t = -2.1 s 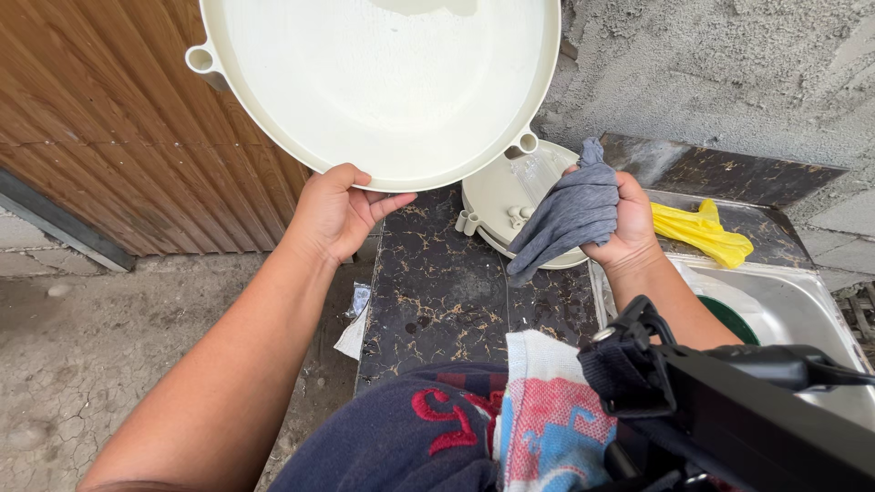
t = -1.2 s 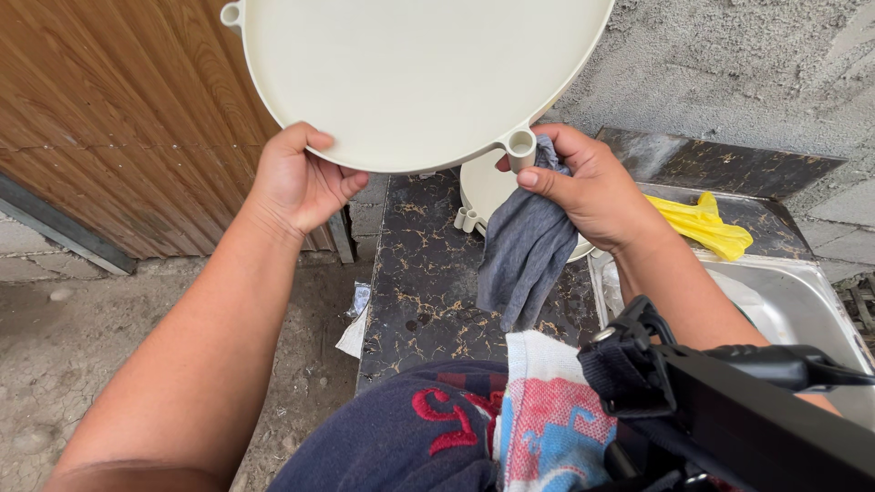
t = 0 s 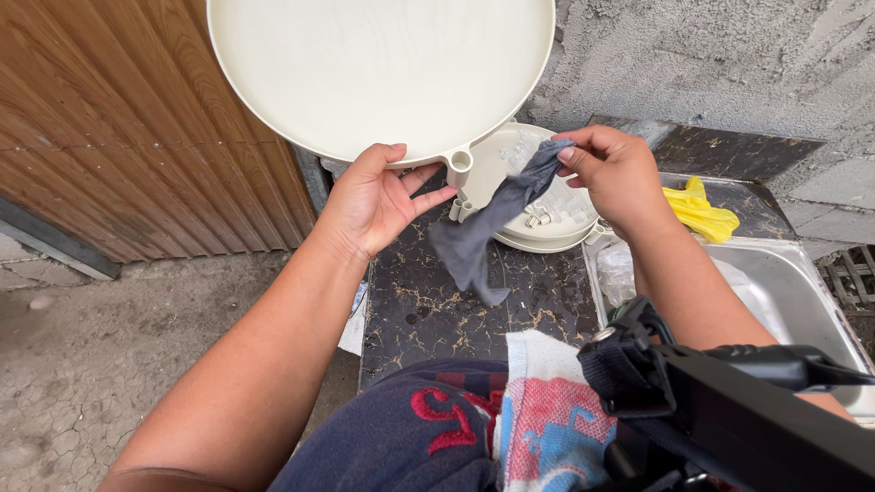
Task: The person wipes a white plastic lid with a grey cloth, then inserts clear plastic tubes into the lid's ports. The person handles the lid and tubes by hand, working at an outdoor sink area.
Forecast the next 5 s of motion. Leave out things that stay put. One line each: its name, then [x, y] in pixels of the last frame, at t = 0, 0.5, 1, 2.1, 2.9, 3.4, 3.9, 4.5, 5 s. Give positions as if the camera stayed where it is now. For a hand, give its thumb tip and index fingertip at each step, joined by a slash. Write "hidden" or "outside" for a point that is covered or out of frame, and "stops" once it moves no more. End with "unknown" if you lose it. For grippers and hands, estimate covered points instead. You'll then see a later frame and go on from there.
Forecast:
round white plastic lid: [381, 41] [393, 39] [419, 35] [434, 33] [472, 61] [402, 52] [381, 57] [387, 75] [371, 61]
grey cloth: [492, 221] [538, 218] [513, 213] [473, 239] [476, 254] [493, 250] [511, 244] [489, 259] [484, 257]
left hand: [401, 145]/[415, 132] [410, 142]/[426, 131] [427, 138]/[456, 125] [423, 135]/[451, 122] [448, 162]/[471, 156] [420, 149]/[440, 141] [426, 156]/[432, 140] [435, 176]/[440, 163] [431, 172]/[431, 156]
right hand: [563, 152]/[554, 142] [570, 129]/[562, 132] [539, 137]/[535, 136] [508, 155]/[502, 161] [517, 175]/[487, 172] [517, 185]/[504, 171] [492, 177]/[494, 168] [488, 203]/[483, 190] [475, 217]/[475, 187]

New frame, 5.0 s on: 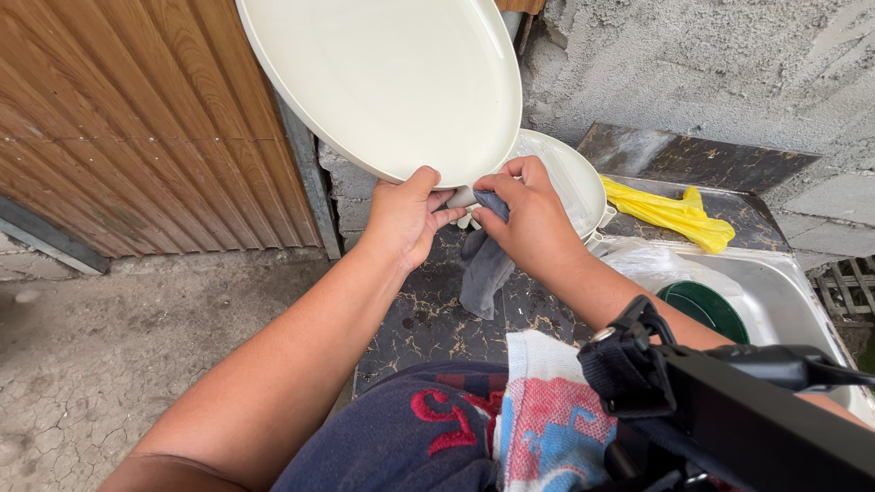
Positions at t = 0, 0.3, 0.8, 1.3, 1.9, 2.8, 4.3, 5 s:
round white plastic lid: [380, 57] [391, 54] [376, 46] [418, 37] [376, 49] [444, 30] [536, 17] [373, 22]
grey cloth: [488, 257] [489, 263] [482, 261] [469, 270] [478, 247] [475, 244] [467, 238] [478, 231]
left hand: [437, 171]/[437, 155] [446, 180]/[444, 161] [439, 169]/[438, 152] [442, 176]/[434, 152] [436, 170]/[437, 153] [441, 174]/[437, 151] [452, 158]/[450, 133] [433, 163]/[442, 146]
right hand: [480, 217]/[481, 187] [485, 194]/[485, 181] [482, 218]/[490, 182] [479, 198]/[487, 196] [474, 214]/[478, 179] [486, 184]/[470, 190] [495, 165]/[477, 170] [510, 174]/[490, 178]

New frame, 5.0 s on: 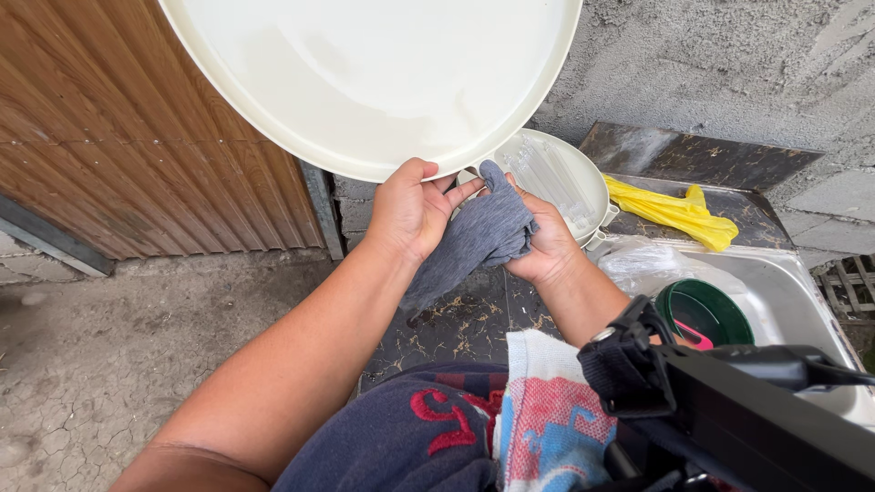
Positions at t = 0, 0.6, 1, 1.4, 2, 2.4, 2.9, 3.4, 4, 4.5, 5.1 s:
round white plastic lid: [372, 27] [364, 18] [392, 25] [409, 87] [421, 166] [475, 122] [436, 71] [377, 78] [403, 76] [421, 94] [406, 98]
grey cloth: [479, 234] [534, 213] [529, 212] [602, 166] [559, 263] [530, 271] [500, 249] [502, 251] [499, 276] [484, 287] [485, 289]
left hand: [433, 166]/[442, 150] [409, 140]/[423, 119] [397, 150]/[419, 136] [337, 198]/[368, 185] [315, 187]/[333, 209] [338, 149]/[323, 157] [430, 202]/[451, 200] [400, 204]/[418, 199] [429, 214]/[441, 209] [425, 239]/[433, 227] [429, 237]/[434, 225]
right hand: [510, 176]/[490, 181] [564, 161]/[538, 166] [583, 152]/[555, 158] [654, 114]/[625, 105] [557, 198]/[552, 198] [555, 205]/[553, 204] [526, 187]/[519, 183] [507, 203]/[509, 186] [503, 209]/[495, 201] [481, 224]/[486, 218] [482, 236]/[483, 222]

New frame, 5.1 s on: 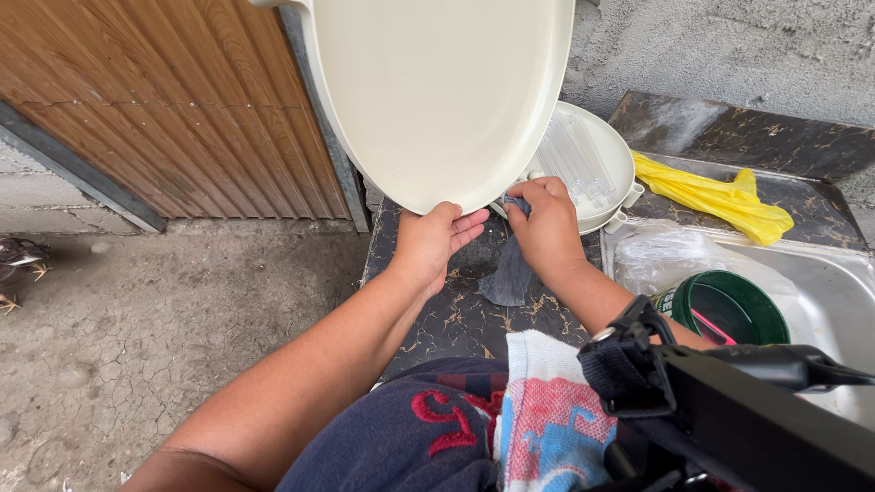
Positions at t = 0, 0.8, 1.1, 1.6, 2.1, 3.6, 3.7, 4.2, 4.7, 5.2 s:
round white plastic lid: [437, 57] [479, 61] [425, 74] [410, 78] [430, 67] [411, 73] [424, 77] [471, 68] [456, 61] [441, 63]
grey cloth: [510, 264] [496, 277] [490, 282] [495, 277] [505, 267] [511, 268] [513, 271] [514, 271] [527, 269] [508, 274]
left hand: [454, 207]/[460, 195] [454, 214]/[464, 203] [449, 220]/[460, 215] [447, 215]/[462, 214] [452, 217]/[466, 212] [448, 214]/[459, 213] [453, 217]/[465, 211] [463, 226]/[476, 218] [457, 211]/[468, 202] [455, 205]/[466, 197]
right hand: [511, 208]/[513, 194] [520, 204]/[523, 212] [499, 233]/[512, 206] [507, 221]/[519, 210] [521, 195]/[511, 205] [510, 220]/[524, 205] [514, 223]/[525, 210] [532, 212]/[521, 219] [512, 203]/[521, 197] [507, 208]/[518, 200]

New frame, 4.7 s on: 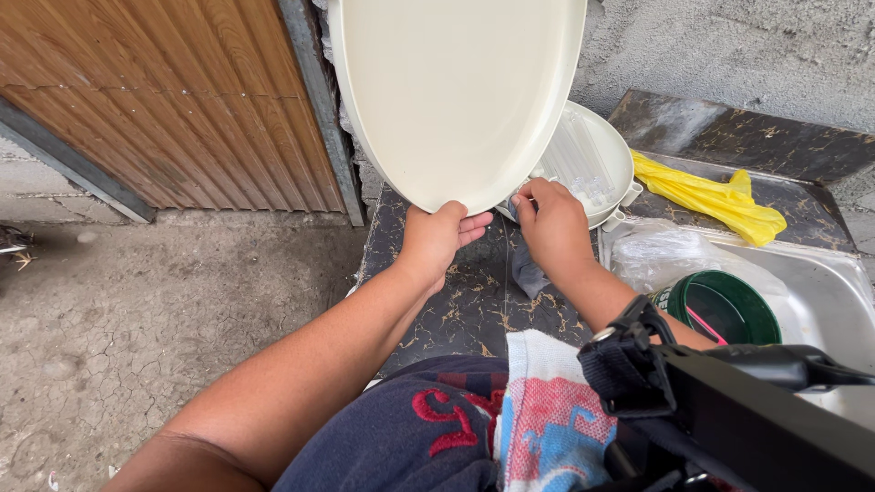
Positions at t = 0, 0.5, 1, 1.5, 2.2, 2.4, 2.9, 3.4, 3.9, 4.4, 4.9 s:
round white plastic lid: [459, 55] [444, 56] [486, 50] [464, 59] [413, 84] [408, 88] [477, 77] [458, 77] [406, 84] [412, 87] [454, 76]
grey cloth: [528, 265] [509, 271] [509, 265] [519, 274] [519, 261] [524, 275] [505, 292] [518, 281] [499, 269] [506, 272] [509, 275]
left hand: [459, 206]/[469, 197] [456, 200]/[467, 192] [453, 210]/[464, 197] [455, 219]/[467, 206] [448, 218]/[464, 217] [447, 218]/[466, 217] [459, 229]/[475, 223] [466, 225]/[479, 218] [447, 216]/[465, 213] [445, 218]/[462, 219] [455, 225]/[469, 220]
right hand: [514, 199]/[523, 193] [509, 204]/[520, 196] [521, 193]/[509, 204] [511, 207]/[521, 207] [510, 231]/[533, 206] [514, 226]/[530, 211] [514, 223]/[510, 237] [523, 212]/[517, 225] [501, 249]/[519, 210] [507, 231]/[515, 217] [525, 218]/[514, 225]

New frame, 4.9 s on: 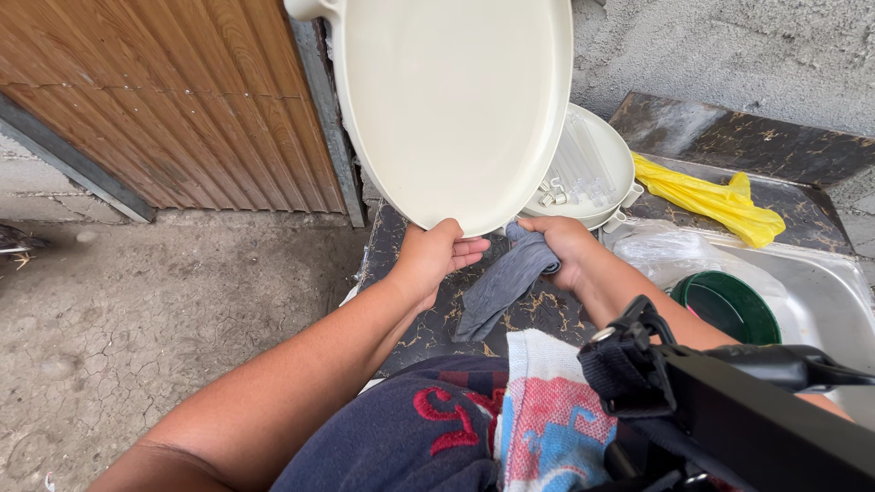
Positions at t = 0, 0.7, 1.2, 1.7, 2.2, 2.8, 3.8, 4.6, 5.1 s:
round white plastic lid: [454, 78] [357, 109] [365, 104] [397, 116] [454, 145] [479, 164] [459, 161] [474, 135] [458, 148]
grey cloth: [509, 276] [532, 248] [547, 240] [574, 162] [496, 204] [477, 222] [478, 237] [495, 205] [450, 211]
left hand: [455, 226]/[469, 222] [420, 214]/[439, 211] [414, 210]/[434, 210] [423, 229]/[441, 233] [455, 249]/[478, 258] [479, 260]/[495, 268] [441, 224]/[461, 244] [350, 156]/[398, 177] [417, 186]/[439, 190]
right hand: [525, 219]/[513, 226] [556, 185]/[541, 197] [554, 201]/[541, 194] [611, 100]/[596, 101] [513, 184]/[526, 155] [487, 251]/[477, 180] [485, 281]/[471, 232] [498, 235]/[492, 204] [466, 239]/[449, 207]

